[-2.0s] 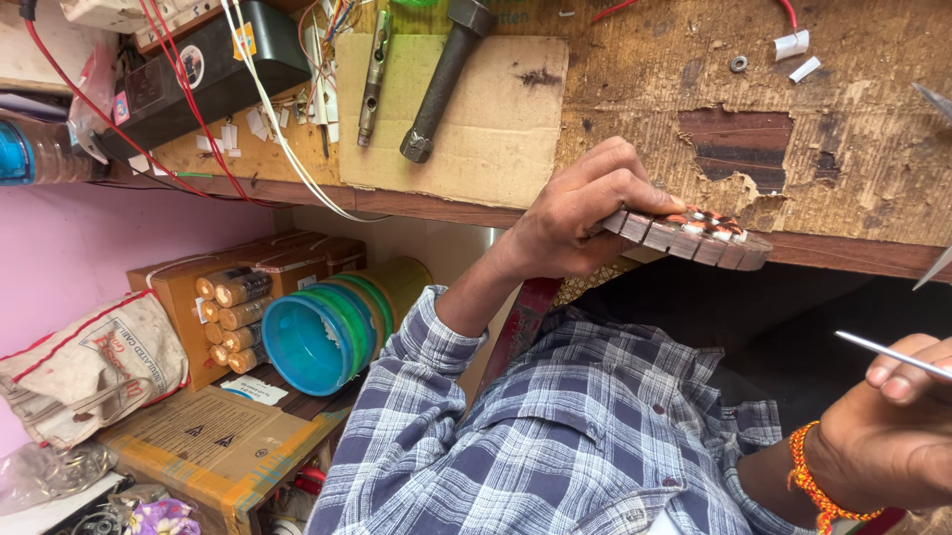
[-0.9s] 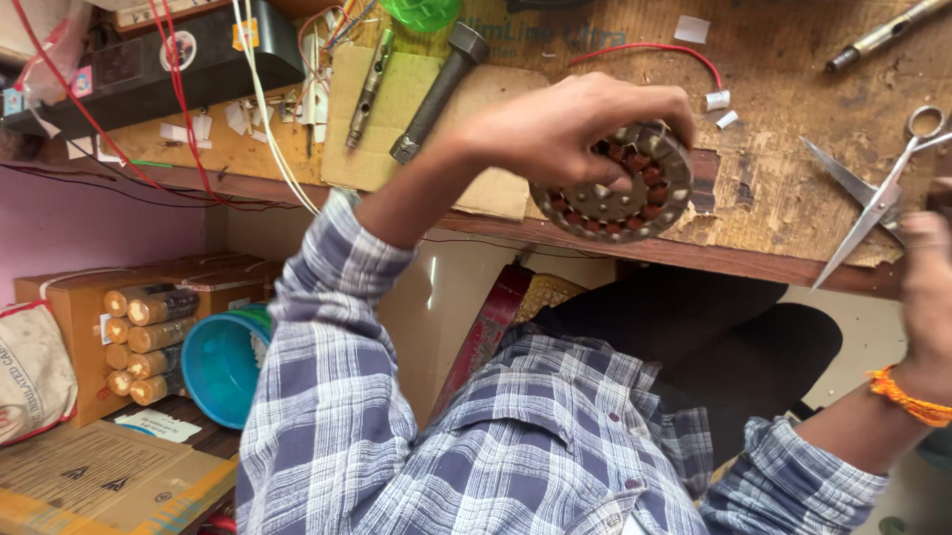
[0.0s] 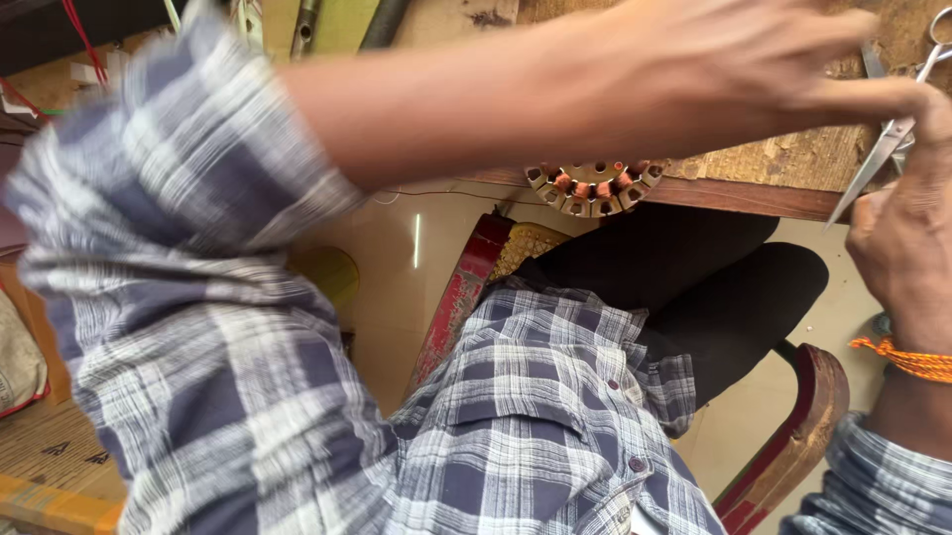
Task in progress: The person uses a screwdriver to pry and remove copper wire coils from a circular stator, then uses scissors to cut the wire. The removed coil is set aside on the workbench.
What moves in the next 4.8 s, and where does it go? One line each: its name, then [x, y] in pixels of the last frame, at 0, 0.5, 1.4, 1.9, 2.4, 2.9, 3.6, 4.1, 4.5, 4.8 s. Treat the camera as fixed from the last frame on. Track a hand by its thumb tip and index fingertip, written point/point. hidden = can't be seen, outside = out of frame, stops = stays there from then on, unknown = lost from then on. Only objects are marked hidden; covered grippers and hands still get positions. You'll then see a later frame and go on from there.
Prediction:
round metal stator with copper windings: [595, 171] [594, 141] [584, 133] [587, 137] [593, 143] [600, 156] [602, 160] [597, 161] [591, 146] [592, 131]
steel scissors: [894, 137] [777, 203] [609, 298] [628, 284] [631, 277] [630, 281] [633, 268] [623, 260] [642, 324] [833, 270]
left hand: [722, 118]/[825, 106] [592, 209]/[588, 165] [546, 173]/[535, 172] [556, 137]/[546, 138] [576, 134]/[562, 130] [581, 145]/[588, 80] [581, 149]/[606, 97] [565, 144]/[600, 100] [574, 127]/[598, 76] [587, 237]/[630, 90]
right hand: [893, 182]/[931, 103] [842, 317]/[874, 294] [606, 314]/[620, 252] [624, 295]/[633, 239] [634, 289]/[637, 236] [625, 321]/[633, 245] [640, 297]/[627, 237] [625, 290]/[616, 240] [642, 363]/[635, 311] [805, 309]/[812, 276]

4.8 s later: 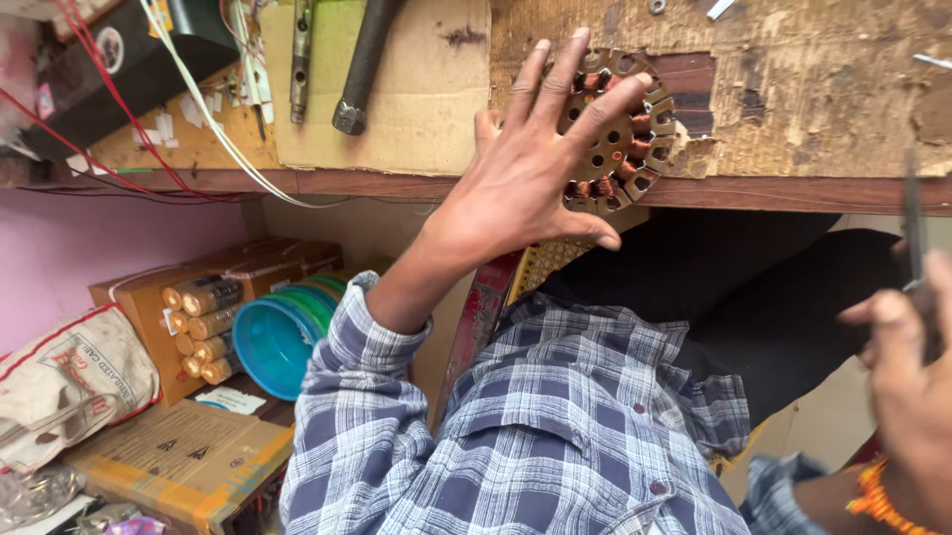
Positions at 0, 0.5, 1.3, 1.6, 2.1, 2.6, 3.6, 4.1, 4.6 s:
round metal stator with copper windings: [598, 131] [578, 120] [535, 155] [508, 189] [489, 147] [475, 102] [584, 135] [609, 137] [633, 143]
steel scissors: [916, 260] [840, 270] [599, 322] [590, 335] [576, 278] [694, 294] [939, 41] stops
small copper wire coil bundle: hidden hidden hidden [533, 251] [542, 183] [567, 182] [617, 181] [622, 175] [664, 179]
left hand: [605, 241]/[631, 84] [579, 230]/[527, 42] [554, 273]/[461, 80] [536, 300]/[440, 130] [555, 236]/[454, 136] [480, 190]/[457, 41] [617, 225]/[549, 124] [598, 192]/[584, 116] [614, 228]/[621, 146]
right hand: [880, 308]/[891, 268] [815, 280]/[805, 263] [611, 340]/[574, 296] [605, 345]/[552, 316] [592, 299]/[548, 276] [682, 312]/[663, 266] [620, 192]/[631, 154] [652, 159]/[637, 146] [651, 191]/[657, 189]

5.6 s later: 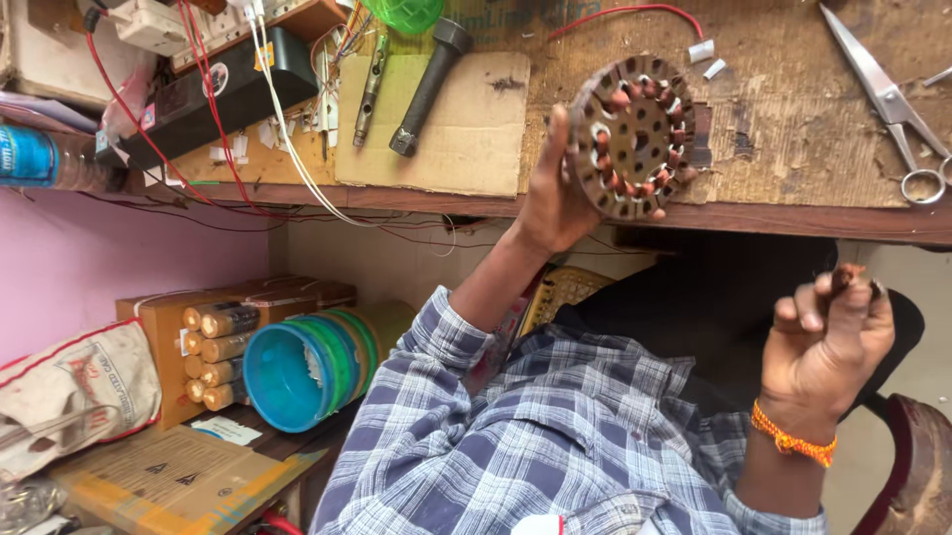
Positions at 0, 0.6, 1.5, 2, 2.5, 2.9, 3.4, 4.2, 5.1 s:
round metal stator with copper windings: [632, 138] [605, 151] stops
small copper wire coil bundle: [848, 276] [845, 314] [709, 322] [710, 302] [712, 282] [724, 280] [741, 278] [735, 268] [743, 279]
left hand: [551, 117]/[628, 97] [549, 145]/[529, 126] [701, 337]/[714, 320] [689, 347]/[709, 338] [710, 294]/[720, 286] [714, 332]/[721, 323] [743, 292]/[744, 291] [735, 274]/[731, 273] [736, 277]/[737, 278]
right hand: [859, 300]/[843, 306] [855, 331]/[848, 341] [722, 330]/[729, 329] [717, 338]/[750, 289] [701, 318]/[732, 298] [725, 342]/[705, 337] [724, 306]/[771, 286] [740, 288]/[749, 278] [739, 319]/[761, 283]

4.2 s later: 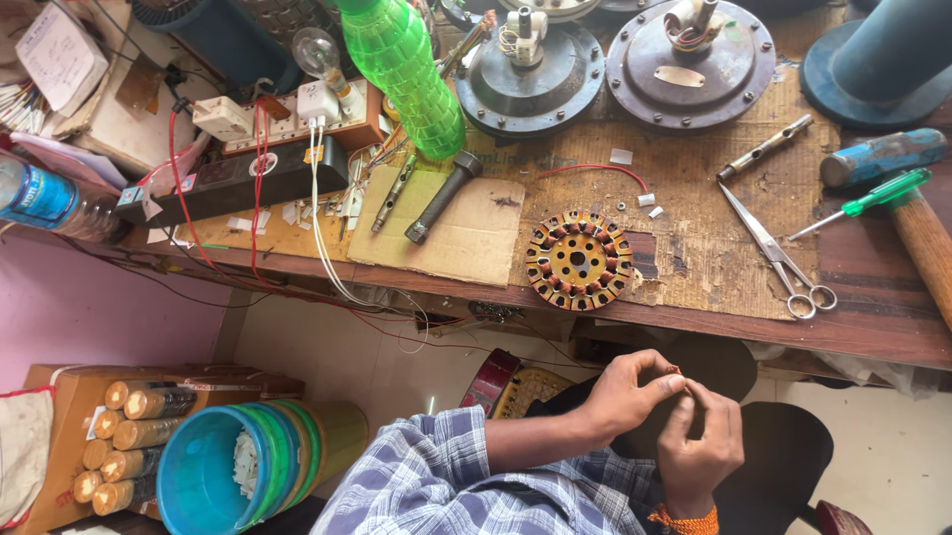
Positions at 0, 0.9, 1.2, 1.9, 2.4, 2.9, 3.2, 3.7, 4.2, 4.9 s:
small copper wire coil bundle: [678, 373] [686, 383] [674, 374] [658, 376] [647, 377] [644, 387] [632, 394] [656, 392] [651, 396] [643, 402]
left hand: [679, 379]/[676, 379] [680, 379]/[681, 381] [678, 381]/[678, 384] [653, 420]/[675, 413] [652, 354]/[652, 403] [643, 380]/[627, 404] [608, 391]/[611, 387] [641, 384]/[615, 384] [641, 395]/[621, 409] [629, 407]/[624, 400]
right hand: [684, 389]/[691, 381] [685, 418]/[700, 388] [677, 394]/[692, 383] [684, 396]/[663, 408] [655, 388]/[661, 372] [678, 400]/[657, 373] [634, 402]/[639, 394] [664, 416]/[676, 388] [644, 409]/[649, 393] [648, 399]/[647, 405]

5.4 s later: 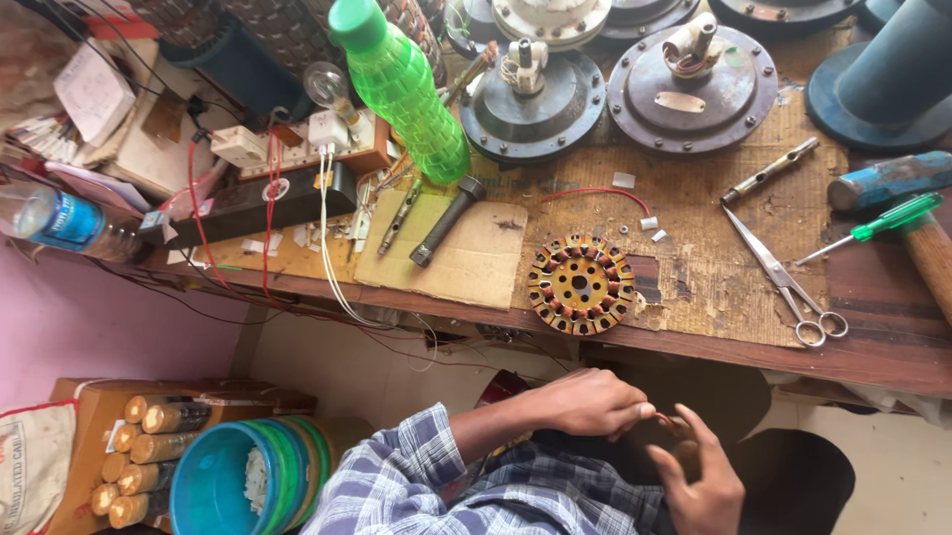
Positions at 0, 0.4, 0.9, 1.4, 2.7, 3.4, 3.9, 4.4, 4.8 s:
round metal stator with copper windings: [580, 284] [580, 284] [580, 284] [580, 284] [593, 286] [593, 286] [614, 300] [615, 300] [633, 311]
small copper wire coil bundle: [663, 419] [650, 421] hidden hidden [478, 259] stops
left hand: [649, 412]/[623, 425] [647, 418]/[626, 445] [630, 439]/[631, 435] [491, 249]/[476, 231] [516, 339]/[526, 338] [581, 319]/[574, 277] [615, 328]/[606, 282] [613, 318]/[605, 283] [626, 333]/[622, 295]
right hand: [661, 441]/[679, 406] [654, 428]/[662, 414] [666, 425]/[638, 447] [716, 452]/[690, 464] [574, 350]/[585, 243] [615, 340]/[678, 273] [643, 333]/[641, 319] [639, 326]/[631, 314] [623, 329]/[643, 330]

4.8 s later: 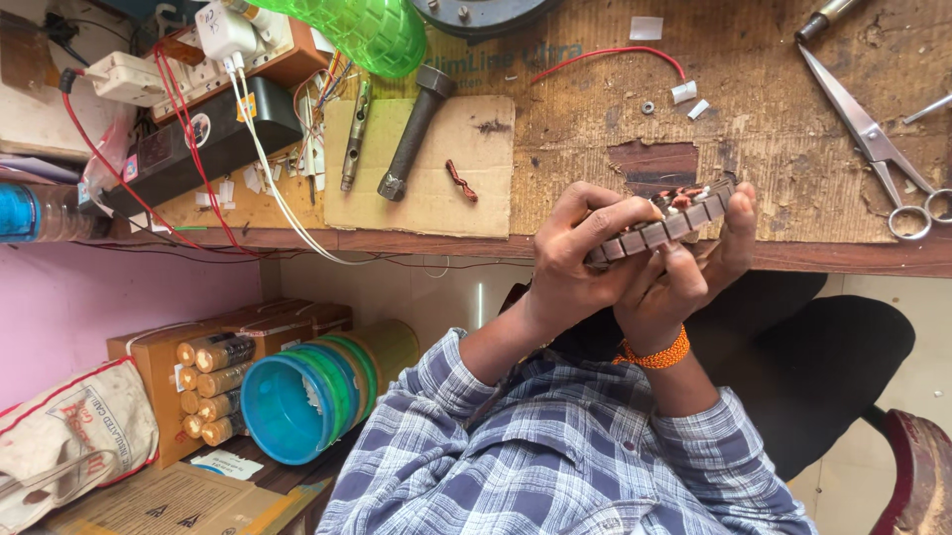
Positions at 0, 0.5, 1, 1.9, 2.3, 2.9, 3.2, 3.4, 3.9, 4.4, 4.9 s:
round metal stator with copper windings: [663, 227] [642, 211] [610, 188] [613, 183] [607, 172] [620, 181] [649, 186] [652, 186] [658, 192] [654, 199] [656, 200]
steel scissors: [873, 143] [873, 143] [873, 143] [873, 143] [873, 143] [873, 143] [873, 143] [870, 133] [892, 191] [730, 328] [641, 386]
left hand: [654, 246]/[647, 205] [637, 255]/[613, 200] [610, 223]/[588, 179] [614, 215]/[588, 171] [587, 179]/[565, 131] [602, 196]/[580, 150] [644, 206]/[632, 160] [650, 210]/[638, 167] [663, 214]/[650, 169] [663, 223]/[649, 178] [662, 229]/[648, 181]
right hand: [651, 240]/[677, 243] [630, 227]/[655, 227] [639, 234]/[615, 202] [634, 228]/[661, 178] [636, 225]/[677, 182] [929, 184]/[906, 177] [895, 166]/[900, 158] [872, 168]/[892, 142] [860, 205]/[876, 181] [778, 287]/[724, 268] [659, 362]/[642, 341]

